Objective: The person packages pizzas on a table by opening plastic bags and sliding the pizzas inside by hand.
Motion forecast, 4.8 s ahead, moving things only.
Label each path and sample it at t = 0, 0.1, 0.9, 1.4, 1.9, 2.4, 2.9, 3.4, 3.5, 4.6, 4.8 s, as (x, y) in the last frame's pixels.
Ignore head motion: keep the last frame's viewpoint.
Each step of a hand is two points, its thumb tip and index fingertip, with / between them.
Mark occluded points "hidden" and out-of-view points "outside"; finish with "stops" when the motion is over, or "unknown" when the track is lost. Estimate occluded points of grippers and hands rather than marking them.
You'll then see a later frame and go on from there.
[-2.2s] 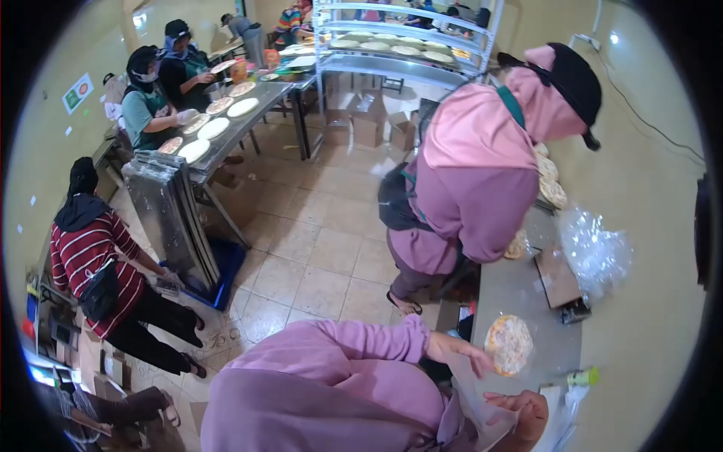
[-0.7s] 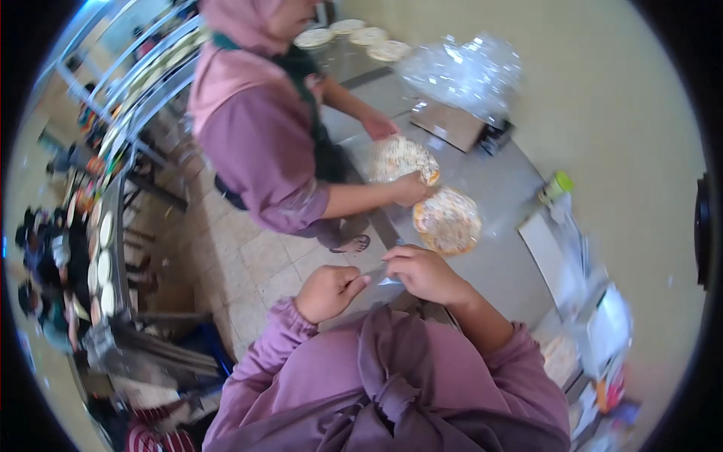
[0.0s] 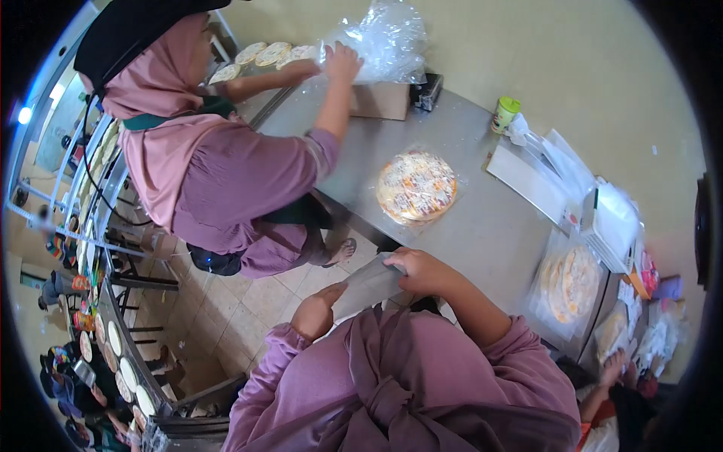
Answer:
wrapped topped pizza: (416, 185) (416, 185) (418, 180) (457, 182) hidden hidden hidden (503, 262) (499, 266) (492, 252) (554, 263)
translucent plastic bag: (366, 287) (370, 286) (352, 290) (349, 274) (427, 185) (463, 188) (464, 198) (499, 252) (498, 256) (495, 252) (549, 263)
left hand: (330, 308)/(348, 289) (331, 307)/(348, 285) (317, 314)/(323, 281) (297, 298)/(306, 257) (388, 188)/(411, 143) (455, 202)/(478, 176) (448, 228)/(478, 217) (472, 274)/(469, 271) (471, 280)/(467, 278) (493, 318)/(491, 314) (531, 309)/(530, 307)
right hand: (405, 279)/(388, 262) (410, 276)/(395, 265) (439, 181)/(433, 176) (500, 181)/(481, 167) unknown

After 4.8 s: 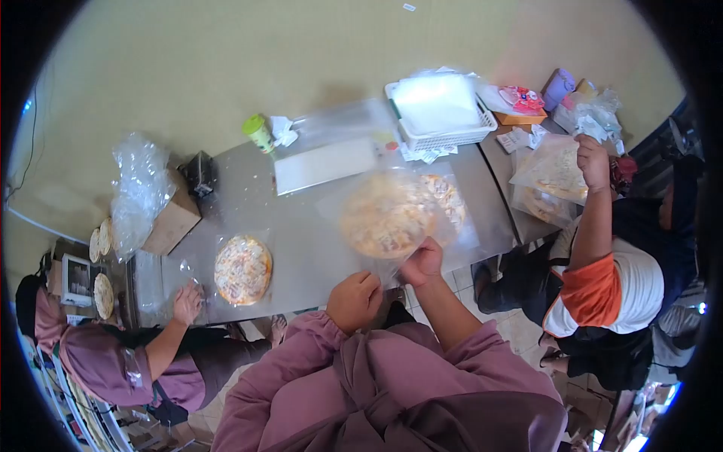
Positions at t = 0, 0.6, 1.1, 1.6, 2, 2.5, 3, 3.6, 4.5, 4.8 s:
wrapped topped pizza: (387, 215) (428, 201) (428, 201) (428, 201) (428, 201) (428, 201) (428, 201) hidden hidden hidden
wrapped topped pizza: hidden (173, 293) (173, 293) (173, 293) (173, 293) (173, 293) (173, 293) (173, 293) (245, 270) (245, 264)
translucent plastic bag: (385, 217) (428, 207) (428, 207) (428, 207) (428, 207) (428, 207) (428, 207) hidden hidden hidden
translucent plastic bag: hidden hidden (435, 106) (332, 245) (317, 316) (237, 356) (257, 355) (281, 356) (250, 367) (226, 373)
left hand: (381, 290)/(376, 290) (407, 260)/(401, 258) (347, 276)/(343, 276) (307, 289)/(285, 261) (280, 353)/(286, 341) (229, 365)/(224, 365) (236, 372)/(233, 369) (265, 391)/(262, 371) (252, 404)/(240, 381) (230, 413)/(215, 390)
right hand: (419, 241)/(404, 218) (473, 211)/(464, 211) (434, 128)/(436, 130) (355, 221)/(359, 221) (324, 297)/(327, 302) (229, 341)/(217, 331) (247, 350)/(243, 345) (285, 348)/(268, 335) (247, 269)/(252, 260) (245, 248)/(244, 240)

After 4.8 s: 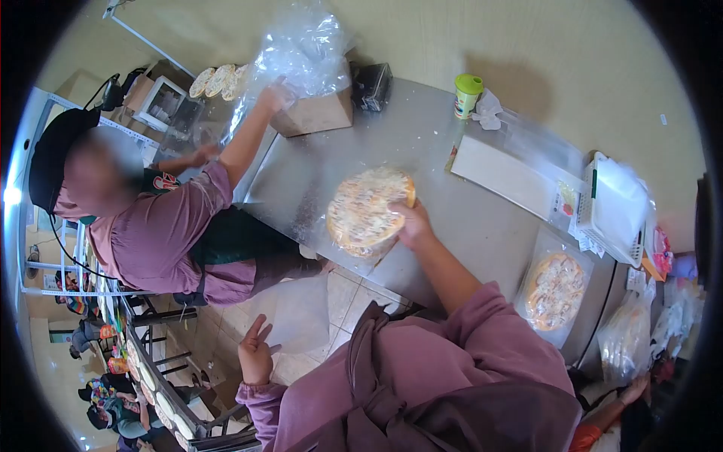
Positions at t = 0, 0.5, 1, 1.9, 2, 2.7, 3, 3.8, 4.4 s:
wrapped topped pizza: (371, 207) (424, 216) (440, 240) (470, 287) (473, 287) (483, 257) (469, 248) (557, 282) (557, 282)
translucent plastic bag: (291, 316) (282, 313) (402, 223) (456, 231) (460, 234) (474, 252) (466, 250) (553, 288) (553, 288)
left hand: (264, 349)/(262, 317) (240, 342)/(238, 302) (354, 245)/(375, 207) (431, 268)/(460, 258) (435, 269)/(452, 259) (449, 287)/(442, 285) (449, 306)/(443, 302) (441, 329)/(443, 323) (489, 293)/(487, 295)
right hand: (394, 203)/(394, 190) (464, 209)/(445, 195) unknown

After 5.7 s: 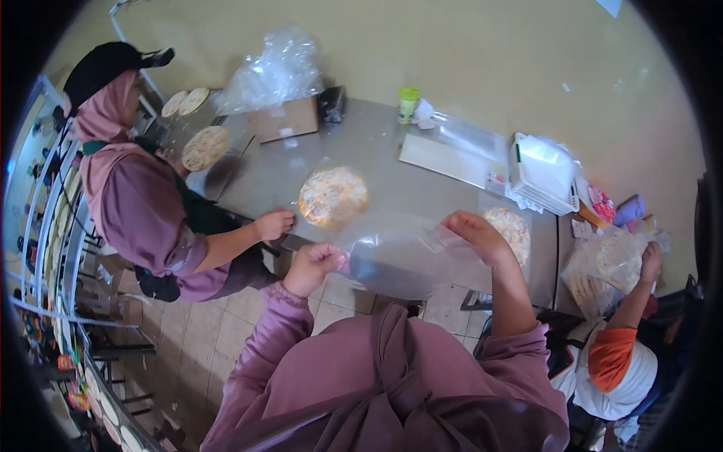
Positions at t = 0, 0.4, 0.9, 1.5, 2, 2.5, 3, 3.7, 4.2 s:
wrapped topped pizza: (333, 198) (333, 198) (333, 198) (333, 198) (331, 199) (335, 196) (460, 225) hidden hidden
translucent plastic bag: (404, 255) (335, 243) (329, 283) (333, 295) (316, 314) (274, 307) (327, 255) (431, 216) (430, 222)
left hand: (343, 257)/(346, 261) (332, 271)/(316, 267) (305, 282)/(298, 284) (309, 323)/(314, 301) (298, 341)/(290, 313) (245, 324)/(234, 288) (288, 252)/(296, 206) (439, 204)/(456, 187) (426, 201)/(450, 186)
right hand: (449, 226)/(442, 228) (344, 257)/(339, 246) (347, 269)/(341, 263) (365, 224)/(362, 221) (344, 195)/(344, 196) (349, 191)/(342, 186) (498, 222)/(475, 199) unknown

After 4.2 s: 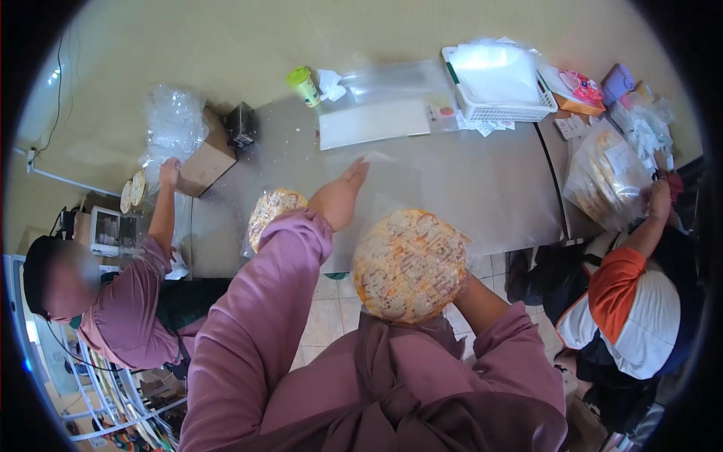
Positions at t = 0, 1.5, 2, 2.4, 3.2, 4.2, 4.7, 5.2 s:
wrapped topped pizza: hidden (412, 225) (434, 221) (515, 179) (515, 179) hidden hidden hidden
translucent plastic bag: (384, 198) (410, 228) (432, 224) (515, 183) (515, 183) hidden hidden hidden
translucent plastic bag: hidden hidden hidden hidden (492, 69) (320, 253) (292, 329) (289, 338)
left hand: (344, 197)/(366, 164) (391, 287)/(387, 286) (416, 296)/(414, 289) (417, 246)/(418, 240) (392, 215)/(392, 209) (290, 270)/(292, 275) (285, 333)/(278, 334) (285, 361)/(277, 339)

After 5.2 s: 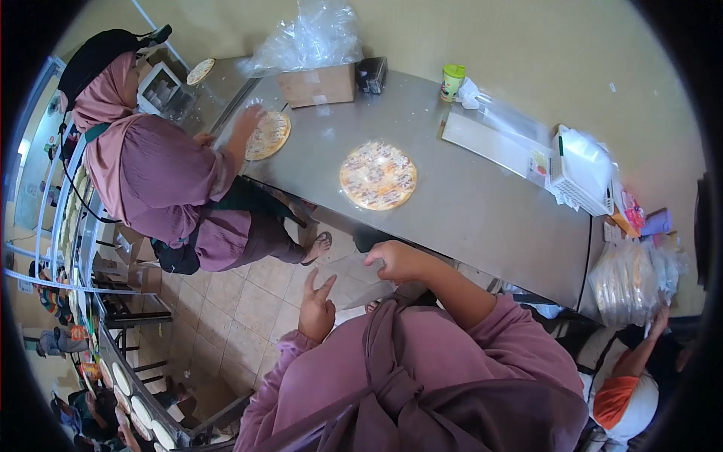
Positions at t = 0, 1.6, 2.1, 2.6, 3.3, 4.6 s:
wrapped topped pizza: (377, 175) (483, 162) hidden hidden (513, 205) (548, 229)
translucent plastic bag: (352, 280) (338, 188) (508, 139) (522, 152) (517, 196) (547, 234)
left hand: (327, 302)/(335, 277) (300, 253)/(299, 198) (478, 147)/(495, 123) (506, 161)/(522, 151) (483, 179)/(483, 175) (506, 242)/(504, 238)
right hand: (387, 271)/(370, 264) (522, 164)/(499, 148) unknown

